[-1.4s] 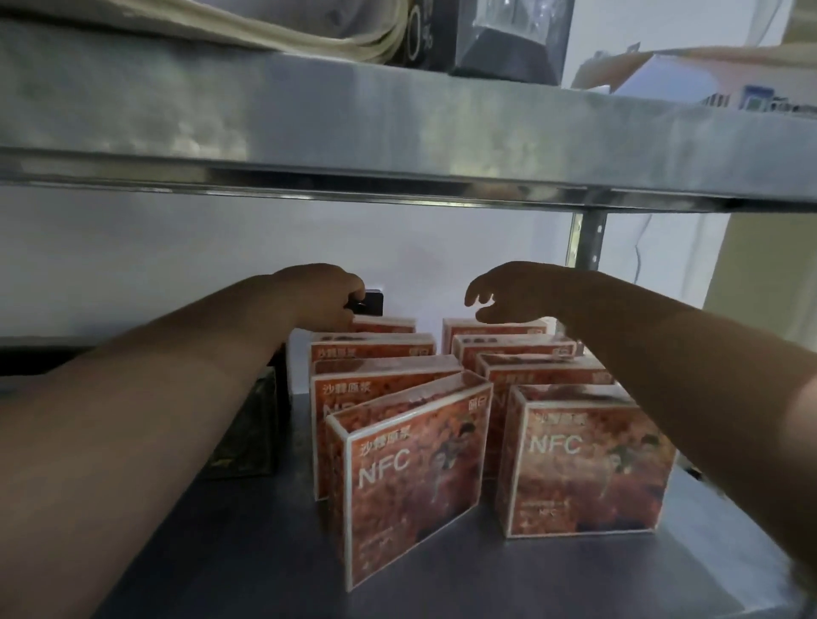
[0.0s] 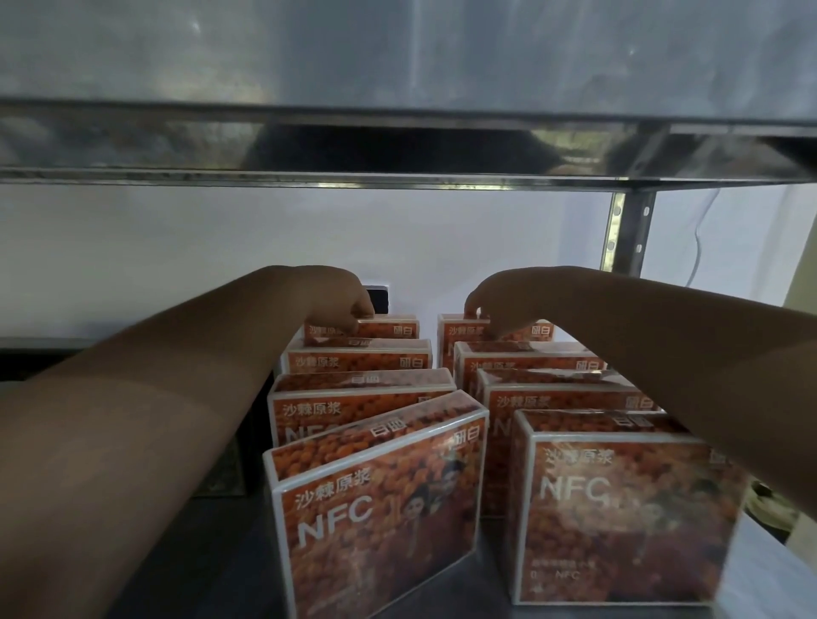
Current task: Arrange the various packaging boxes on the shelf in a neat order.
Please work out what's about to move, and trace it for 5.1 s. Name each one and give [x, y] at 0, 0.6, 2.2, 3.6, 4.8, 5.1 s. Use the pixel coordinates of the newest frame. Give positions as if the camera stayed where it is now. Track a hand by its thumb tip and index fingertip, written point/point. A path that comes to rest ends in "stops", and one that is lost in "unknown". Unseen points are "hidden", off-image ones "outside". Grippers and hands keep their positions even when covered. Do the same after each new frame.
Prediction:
orange NFC juice box: [360, 408] [360, 408] [360, 408] [360, 408] [344, 405] [341, 403]
orange NFC juice box: [559, 403] [559, 403] [559, 403] [559, 403] [544, 405] [539, 405]
orange NFC juice box: [357, 360] [357, 360] [353, 357] [354, 360] [369, 397] [369, 397]
orange NFC juice box: [529, 361] [529, 361] [514, 352] [516, 350] [494, 341] [494, 341]
orange NFC juice box: [361, 329] [373, 355] stops
left hand: [353, 327]/[362, 336] [370, 305]/[384, 297] [367, 352]/[380, 333] [371, 353]/[385, 330] [371, 392]/[388, 367] [369, 390]/[387, 365]
right hand: [496, 334]/[477, 323] [475, 329]/[462, 309] [488, 352]/[471, 336] [494, 357]/[476, 343] [521, 388]/[497, 364] [513, 386]/[490, 362]

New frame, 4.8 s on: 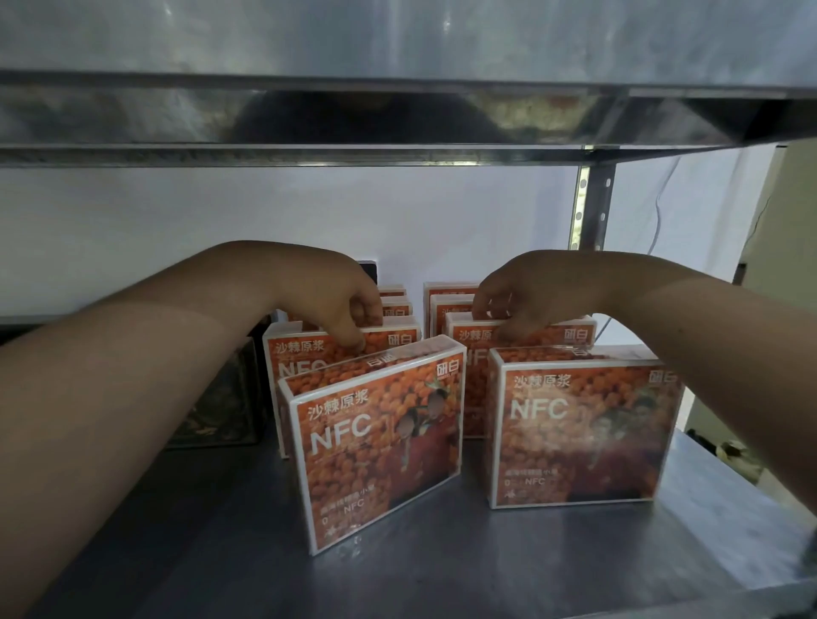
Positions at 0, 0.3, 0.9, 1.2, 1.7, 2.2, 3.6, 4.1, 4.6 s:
orange NFC juice box: [380, 440] [380, 440] [380, 440] [380, 440] [386, 446] [352, 426] [338, 414] stops
orange NFC juice box: [583, 429] [583, 429] [583, 429] [583, 429] [570, 422] [530, 411] [523, 398] stops
orange NFC juice box: [516, 350] [511, 349] [508, 349] [503, 347] [539, 352] stops
left hand: [365, 344]/[380, 324] [363, 342]/[378, 323] [368, 340]/[382, 317] [374, 340]/[386, 313] [470, 380]/[440, 330] [375, 437]/[395, 350] [286, 473]/[281, 442] stops
right hand: [496, 335]/[475, 318] [489, 334]/[469, 316] [487, 337]/[468, 314] [475, 324]/[460, 298] [518, 375]/[511, 338] [501, 411]/[494, 341] [573, 440]/[579, 415] stops

